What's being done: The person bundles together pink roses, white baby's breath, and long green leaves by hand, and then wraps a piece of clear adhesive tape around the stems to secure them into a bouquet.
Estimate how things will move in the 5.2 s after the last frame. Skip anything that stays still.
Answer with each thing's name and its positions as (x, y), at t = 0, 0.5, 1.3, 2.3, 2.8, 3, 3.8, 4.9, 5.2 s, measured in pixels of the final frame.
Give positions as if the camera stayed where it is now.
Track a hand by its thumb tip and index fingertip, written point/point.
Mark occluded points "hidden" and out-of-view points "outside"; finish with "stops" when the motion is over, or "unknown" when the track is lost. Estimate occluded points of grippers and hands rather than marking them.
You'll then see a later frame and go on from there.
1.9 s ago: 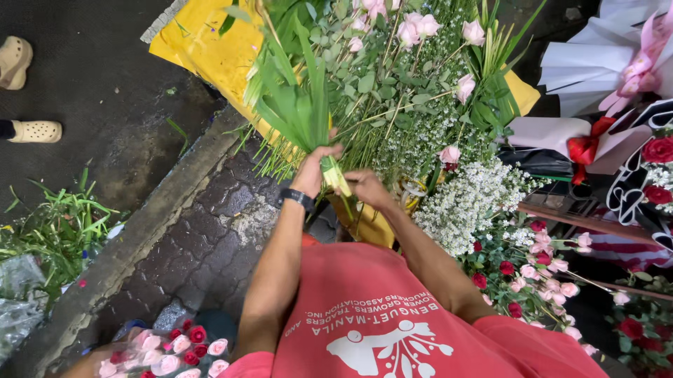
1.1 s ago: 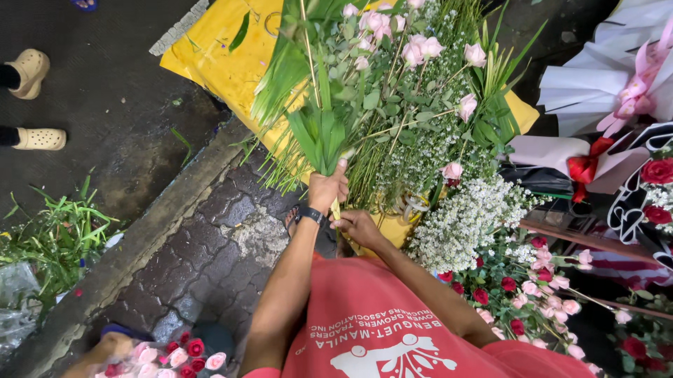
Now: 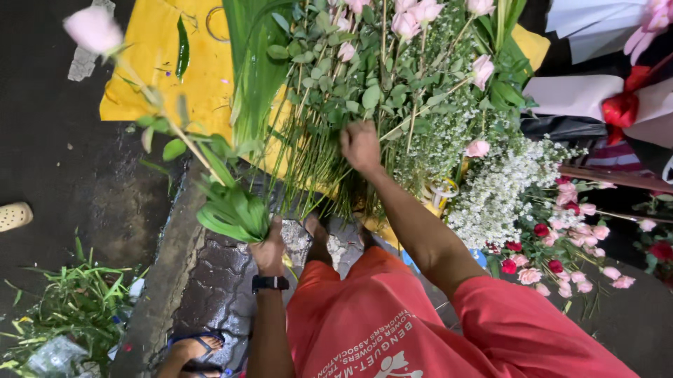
bouquet of pink roses and long green leaves: (223, 194) (209, 198) (212, 199) (222, 201) (259, 185) (259, 174) (309, 109) (294, 88) (298, 89)
long-stemmed pink rose: hidden hidden hidden hidden (372, 65) (396, 47) (217, 136) (190, 55) (190, 52)
left hand: (283, 214)/(268, 211) (272, 220)/(251, 213) (268, 219)/(260, 224) (269, 224)/(251, 216) (308, 204)/(289, 199) (311, 196)/(284, 189) (349, 148)/(359, 160) (349, 131)/(356, 160) (358, 136)/(351, 155)
right hand: (342, 133)/(347, 136) (321, 119)/(327, 132) (359, 130)/(361, 121) (331, 120)/(333, 125) (357, 113)/(358, 111) (374, 80)/(375, 80) (369, 165)/(366, 156) (354, 180)/(357, 177) (358, 184)/(360, 182)

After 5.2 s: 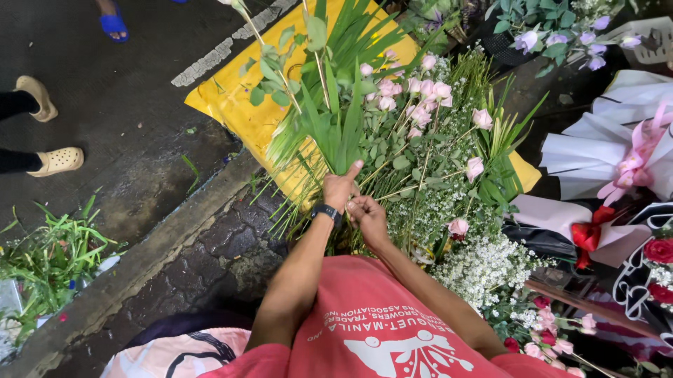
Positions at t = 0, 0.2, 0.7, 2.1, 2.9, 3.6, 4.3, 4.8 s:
bouquet of pink roses and long green leaves: (331, 118) (333, 122) (333, 128) (260, 102) (307, 59) (315, 89) (273, 131) (212, 170)
long-stemmed pink rose: (276, 68) (284, 77) (286, 84) (198, 64) hidden hidden (217, 100) (160, 147)
left hand: (361, 166)/(352, 182) (366, 178)/(360, 181) (364, 169)/(358, 191) (301, 146)/(297, 150) (258, 101)/(254, 68) (323, 148)/(311, 160) (311, 166)/(311, 183) (261, 197)/(262, 212)
right hand: (348, 203)/(351, 203) (351, 208)/(352, 209) (355, 210)/(357, 210) (334, 186)/(337, 176) (272, 148)/(292, 157) (300, 186)/(299, 186) (308, 205)/(313, 208) (290, 161)/(288, 162)

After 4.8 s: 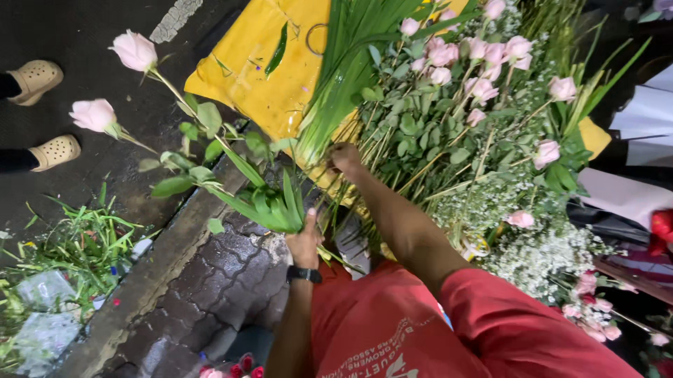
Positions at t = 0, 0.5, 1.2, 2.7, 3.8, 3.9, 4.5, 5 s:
bouquet of pink roses and long green leaves: (252, 189) (273, 173) (350, 167) (443, 139) (444, 232) (449, 215) (416, 165) (393, 166)
long-stemmed pink rose: (189, 173) (213, 139) (293, 110) hidden hidden hidden hidden hidden
handful of long green leaves: (339, 89) (351, 85) (554, 125) (505, 185) (431, 265) (436, 253) (461, 273) (401, 229)
long green leaf blade: hidden (346, 91) (452, 115) (467, 152) stops
left hand: (312, 214)/(316, 231) (321, 217)/(314, 217) (390, 212)/(385, 220) (426, 207)/(415, 195) (386, 222)/(384, 213) (391, 224)/(388, 210) (405, 219)/(400, 230) (392, 216)/(377, 210)
right hand: (330, 153)/(327, 154) (338, 151)/(341, 154) (508, 168)/(514, 176) (440, 246)/(435, 241) (554, 310)/(541, 288) (555, 302)/(543, 284) (446, 263)/(436, 251) (419, 261)/(408, 254)

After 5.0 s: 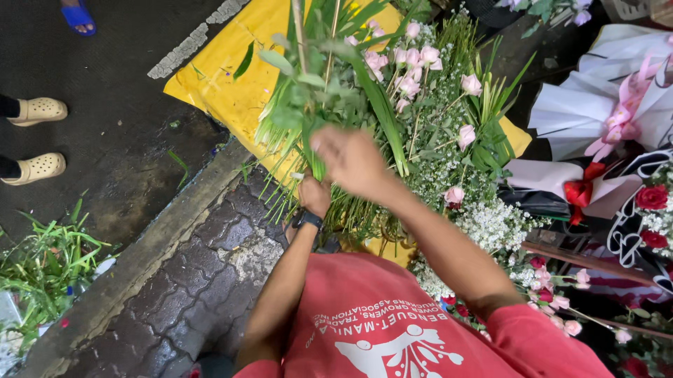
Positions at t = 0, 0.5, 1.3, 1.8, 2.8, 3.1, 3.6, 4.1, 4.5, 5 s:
bouquet of pink roses and long green leaves: (313, 105) (313, 113) (289, 129) (295, 134) (269, 134) (308, 130) (331, 138) (350, 149) (345, 141) (338, 138)
handful of long green leaves: (313, 142) (317, 137) (300, 133) (304, 139) hidden hidden hidden hidden hidden hidden
long green leaf blade: (383, 113) (383, 113) (383, 113) (383, 113) (391, 93) (345, 70) (388, 77) (411, 143) (379, 167) (366, 155)
left hand: (331, 176)/(320, 175) (337, 170)/(320, 172) (329, 168)/(331, 178) (326, 174)/(324, 187) (304, 187)/(316, 173) (326, 194)/(330, 177) (355, 194)/(349, 209) (367, 215)/(365, 212) (363, 207)/(361, 203) (364, 202)/(349, 214)
right hand: (319, 149)/(311, 146) (335, 93)/(333, 112) (334, 208)/(335, 207) (319, 216)/(326, 217) (389, 150)/(395, 150) (324, 165)/(331, 171) (360, 182)/(355, 184) (420, 139)/(417, 112) (366, 201)/(361, 191) (337, 216)/(325, 197)

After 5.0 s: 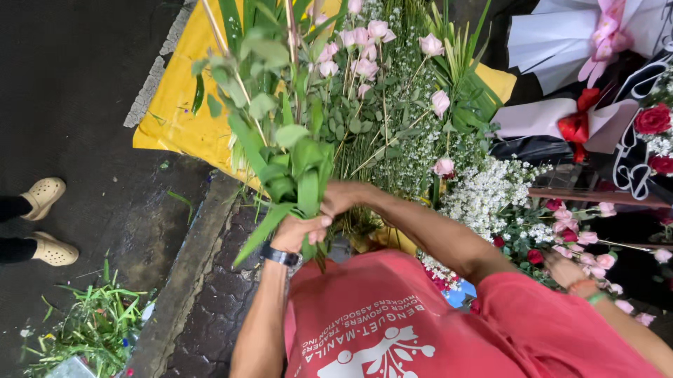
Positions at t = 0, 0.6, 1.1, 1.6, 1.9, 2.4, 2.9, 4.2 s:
bouquet of pink roses and long green leaves: (289, 158) (287, 115) (257, 140) (206, 185) (192, 199) (192, 186) (209, 149) (261, 113)
long-stemmed pink rose: hidden hidden hidden hidden (285, 119) (320, 103) (387, 91) (274, 57)
left hand: (333, 216)/(321, 233) (239, 156)/(230, 144) (272, 197)/(248, 190) (240, 234)/(237, 229) (222, 240)/(219, 258) (223, 226)/(224, 241) (257, 195)/(254, 198) (306, 165)/(301, 174)
right hand: (314, 234)/(298, 217) (230, 173)/(240, 171) (223, 256)/(225, 257) (301, 164)/(299, 172) (270, 143)/(272, 143) (311, 133)/(306, 143) (390, 118)/(399, 108) (304, 156)/(294, 153)

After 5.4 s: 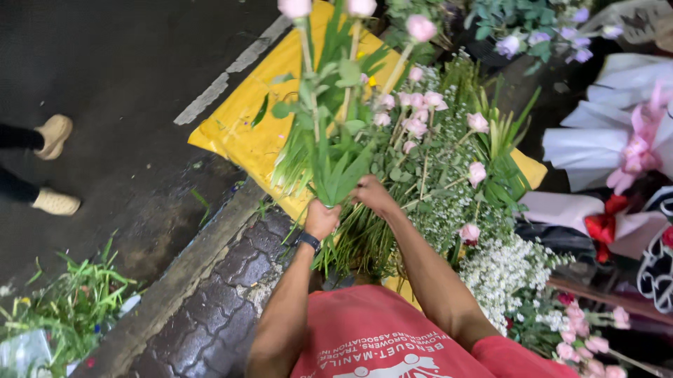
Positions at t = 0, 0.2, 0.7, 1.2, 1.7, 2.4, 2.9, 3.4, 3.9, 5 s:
bouquet of pink roses and long green leaves: (334, 147) (333, 150) (317, 165) (320, 165) (330, 160) (351, 169) (323, 127) (313, 133) (319, 134) (335, 145)
long-stemmed pink rose: (387, 89) (393, 92) (372, 114) (365, 117) (411, 112) (384, 87) (362, 67) (320, 72) (324, 72) (372, 106)
left hand: (337, 207)/(340, 210) (336, 211)/(342, 211) (327, 217)/(317, 209) (325, 222)/(324, 225) (325, 226)/(328, 228) (299, 190)/(300, 187) (343, 180)/(336, 203) (351, 171)/(348, 194) (357, 183)/(363, 185) (365, 186)/(368, 208)
right hand: (352, 193)/(349, 191) (341, 196)/(339, 189) (332, 206)/(334, 205) (332, 212)/(331, 208) (315, 236)/(307, 227) (306, 156)/(312, 162) (312, 260)/(311, 258) (360, 224)/(351, 220) (368, 147)/(370, 153) (359, 150)/(364, 152)

